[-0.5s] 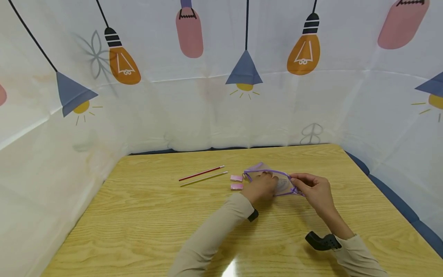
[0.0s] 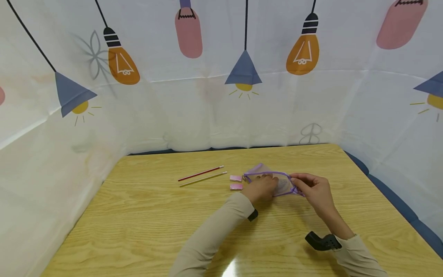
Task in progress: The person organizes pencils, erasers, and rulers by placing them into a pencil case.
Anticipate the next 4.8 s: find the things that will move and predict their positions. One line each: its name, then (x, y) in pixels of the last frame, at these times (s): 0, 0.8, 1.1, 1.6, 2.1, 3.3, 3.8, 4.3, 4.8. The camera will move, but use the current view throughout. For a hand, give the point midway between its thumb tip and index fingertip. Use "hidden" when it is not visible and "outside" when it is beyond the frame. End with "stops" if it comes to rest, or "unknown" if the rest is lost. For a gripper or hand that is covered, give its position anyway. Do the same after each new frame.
small clear ruler: (282, 185) (281, 185) (280, 185) (279, 184) (272, 179) stops
left hand: (277, 191) (277, 190) (274, 189) (275, 186) (272, 186) (246, 186) (240, 187) (234, 184) (233, 187)

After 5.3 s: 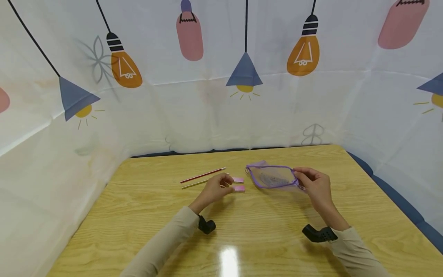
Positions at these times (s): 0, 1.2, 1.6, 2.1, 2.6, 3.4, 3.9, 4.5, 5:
pink eraser: (239, 189) (239, 188) (239, 188) (239, 188) (239, 188) (237, 186) (241, 186) (242, 184) (244, 182)

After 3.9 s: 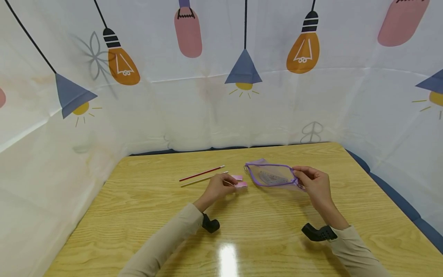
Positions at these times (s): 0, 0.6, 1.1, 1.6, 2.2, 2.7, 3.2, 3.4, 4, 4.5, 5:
pink eraser: (240, 185) (242, 182) (244, 180) (249, 179) (254, 178) (258, 178) (261, 177) (262, 178) (265, 178) (268, 179) (269, 180)
left hand: (238, 189) (239, 186) (241, 184) (247, 183) (251, 182) (256, 182) (260, 182) (261, 182) (264, 182) (267, 182) (268, 183)

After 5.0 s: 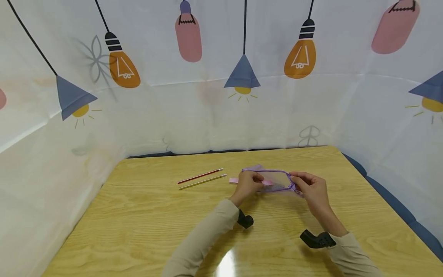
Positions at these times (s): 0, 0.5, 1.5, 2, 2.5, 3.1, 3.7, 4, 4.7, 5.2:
left hand: (266, 185) (268, 185) (265, 186) (260, 185) (257, 185) (252, 183) (243, 182) (240, 182) (237, 182) (235, 183)

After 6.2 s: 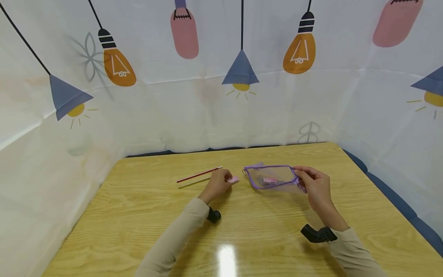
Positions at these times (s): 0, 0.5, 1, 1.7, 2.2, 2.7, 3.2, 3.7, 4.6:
pink eraser: (233, 180) (231, 181) (235, 181) (238, 181) (244, 180) (250, 180) (257, 181) (260, 182) (264, 185)
left hand: (232, 183) (233, 184) (233, 185) (236, 185) (243, 184) (248, 184) (255, 183) (257, 184) (260, 188)

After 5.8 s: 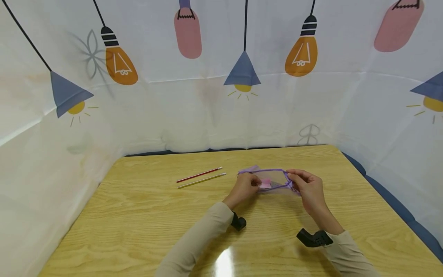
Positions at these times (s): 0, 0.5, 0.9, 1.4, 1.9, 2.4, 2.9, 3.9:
left hand: (262, 187) (261, 187) (259, 187) (258, 187) (252, 191) (238, 191) (226, 187) (208, 180)

